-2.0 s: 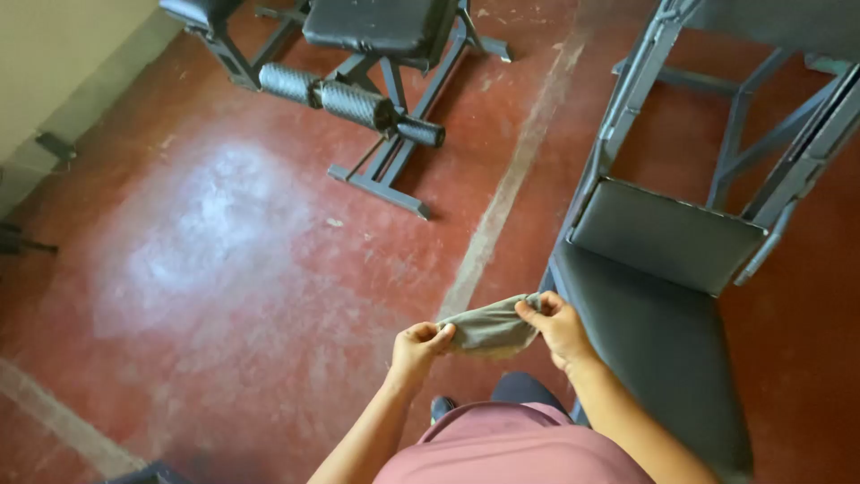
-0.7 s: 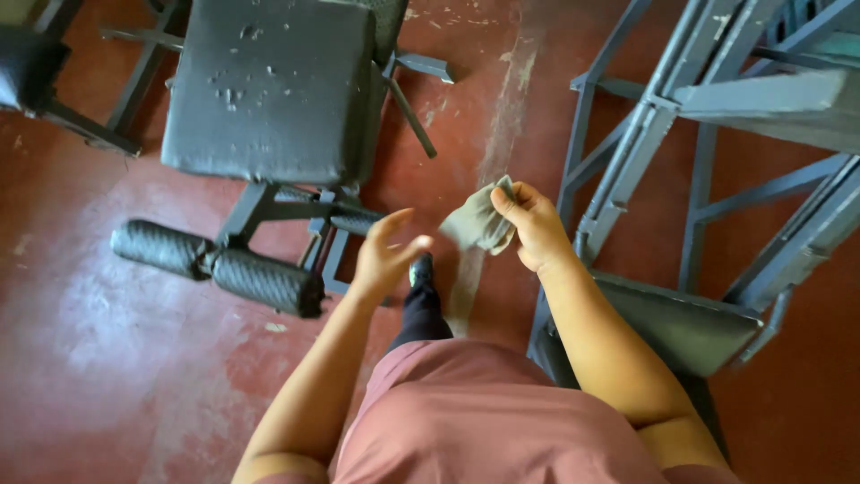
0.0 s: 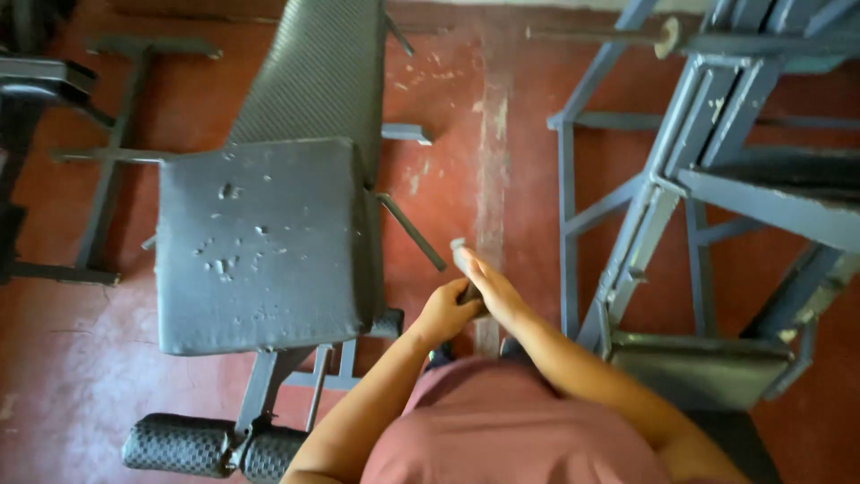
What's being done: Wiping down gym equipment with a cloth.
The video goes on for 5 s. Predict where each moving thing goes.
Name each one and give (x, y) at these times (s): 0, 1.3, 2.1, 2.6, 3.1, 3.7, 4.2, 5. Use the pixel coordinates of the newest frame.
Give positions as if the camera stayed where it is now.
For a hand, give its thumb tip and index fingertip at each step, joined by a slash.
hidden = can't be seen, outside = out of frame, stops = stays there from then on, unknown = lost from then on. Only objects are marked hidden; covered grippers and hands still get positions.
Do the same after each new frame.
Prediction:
grey-green cleaning cloth: (465, 273) (582, 118) hidden hidden (527, 97) (528, 104) (546, 96) (519, 121)
left hand: (484, 309)/(480, 291) (473, 147)/(467, 147) (504, 57)/(496, 60) (497, 60)/(488, 74) (500, 56)/(488, 72) (498, 69)/(482, 84) (498, 70)/(484, 83) (482, 36)/(483, 16)
right hand: (467, 259)/(457, 251) (568, 128)/(598, 92) (512, 75)/(517, 78) (513, 108)/(517, 99) (524, 101)/(533, 61) (530, 105)/(532, 83) (547, 142)/(544, 96) (515, 117)/(523, 105)

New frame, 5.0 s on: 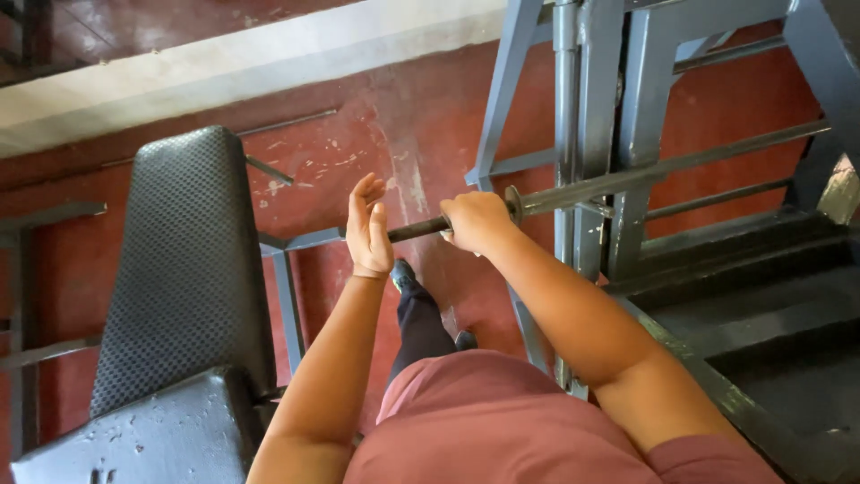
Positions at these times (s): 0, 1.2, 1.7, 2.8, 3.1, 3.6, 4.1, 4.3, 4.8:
grey-green cleaning cloth: (454, 239) (361, 252) (415, 224) (522, 205) (545, 228) (533, 181) (532, 183) (531, 182) (538, 178)
left hand: (378, 207)/(373, 178) (294, 185)/(329, 173) (361, 168)/(390, 160) (497, 187)/(492, 183) (499, 188)/(493, 187) (502, 187)/(492, 186) (501, 185)/(491, 188) (502, 183)/(491, 189) (506, 179)/(495, 190)
right hand: (449, 236)/(454, 220) (355, 248)/(362, 242) (421, 240)/(417, 201) (532, 210)/(528, 183) (536, 213)/(524, 199) (540, 205)/(538, 167) (535, 215)/(537, 170) (522, 213)/(537, 170) (549, 221)/(546, 167)

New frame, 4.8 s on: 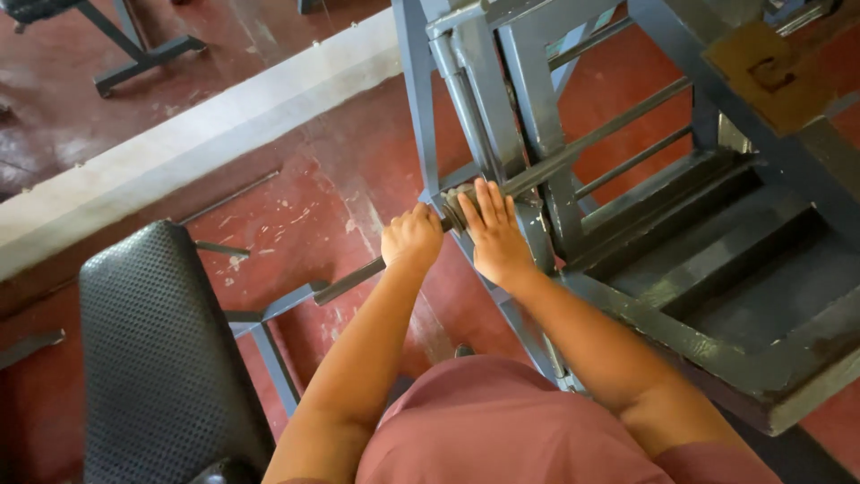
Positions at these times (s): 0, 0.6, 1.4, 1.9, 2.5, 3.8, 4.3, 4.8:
grey-green cleaning cloth: (460, 206) (459, 222) (461, 221) (463, 217) (470, 209) (479, 88) (475, 117) (460, 75)
left hand: (432, 214)/(427, 224) (428, 218)/(425, 226) (430, 218)/(425, 226) (436, 218)/(432, 221) (443, 216)/(435, 213) (476, 193)/(459, 190) (471, 198)/(466, 191) (478, 196)/(472, 193)
right hand: (482, 240)/(462, 195) (471, 232)/(464, 211) (474, 232)/(464, 209) (484, 228)/(460, 190) (492, 227)/(472, 190) (454, 135)/(484, 87) (466, 152)/(478, 110) (445, 108)/(467, 62)

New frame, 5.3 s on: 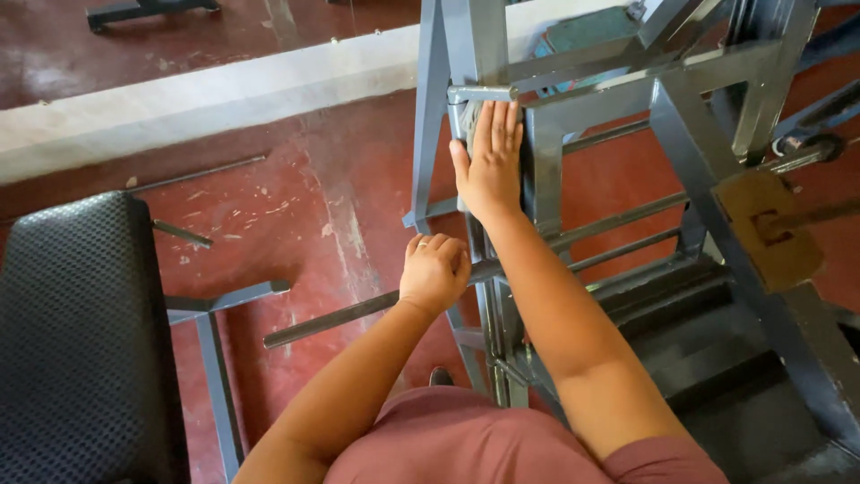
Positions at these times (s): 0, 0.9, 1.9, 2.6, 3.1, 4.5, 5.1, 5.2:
grey-green cleaning cloth: (473, 128) (499, 137) (488, 167) (490, 201) (541, 134) (558, 236) (560, 232) (567, 231)
right hand: (452, 143)/(487, 102) (482, 92)/(478, 79) (463, 205)/(490, 160) (498, 202)/(492, 175) (506, 177)/(536, 138) (569, 252)/(566, 237) (568, 247)/(570, 226) (569, 245)/(577, 223)

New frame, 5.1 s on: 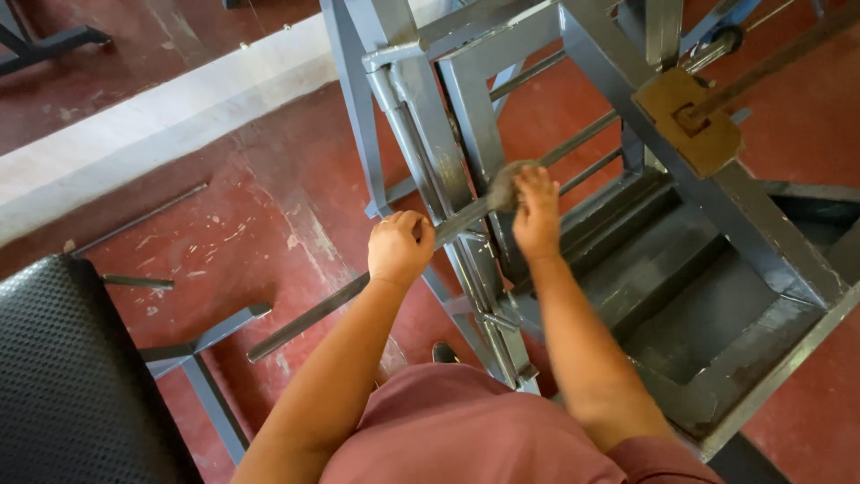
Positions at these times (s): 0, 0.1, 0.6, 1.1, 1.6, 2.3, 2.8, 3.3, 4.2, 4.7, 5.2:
grey-green cleaning cloth: (508, 186) (513, 182) (505, 205) (498, 236) (436, 225) (446, 140) (408, 89) (421, 94) (440, 223) stops
left hand: (425, 223)/(421, 224) (426, 222)/(422, 223) (428, 224)/(424, 223) (431, 224)/(425, 225) (424, 219)/(412, 201) (423, 222)/(404, 197) (423, 225)/(404, 198) (425, 223)/(407, 199) (426, 224)/(415, 208) (426, 224)/(417, 214) (424, 225)/(417, 219)
right hand: (519, 198)/(515, 177) (519, 196)/(520, 172) (506, 209)/(522, 188) (500, 225)/(487, 204) (432, 238)/(437, 211) (455, 170)/(462, 125) (386, 135)/(406, 86) (388, 158)/(413, 95) (420, 291)/(417, 236) stops

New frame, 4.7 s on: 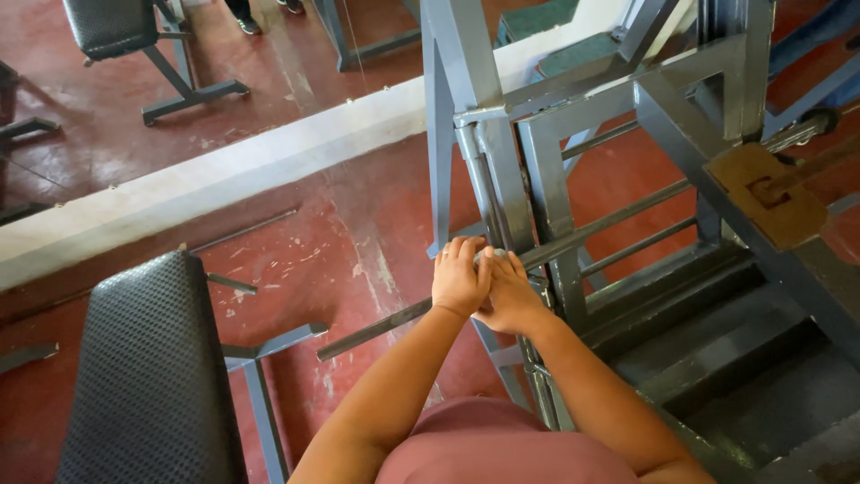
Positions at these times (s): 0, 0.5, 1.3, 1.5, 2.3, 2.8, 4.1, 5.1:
grey-green cleaning cloth: (494, 255) (496, 255) (496, 255) (497, 256) (497, 255) (499, 256) (510, 275) hidden
right hand: (475, 315)/(476, 268) (474, 314)/(475, 268) (476, 311)/(475, 264) (476, 312)/(475, 263) (474, 310)/(476, 264) (486, 295)/(476, 277) (488, 293)/(505, 256) (494, 267)/(493, 238)

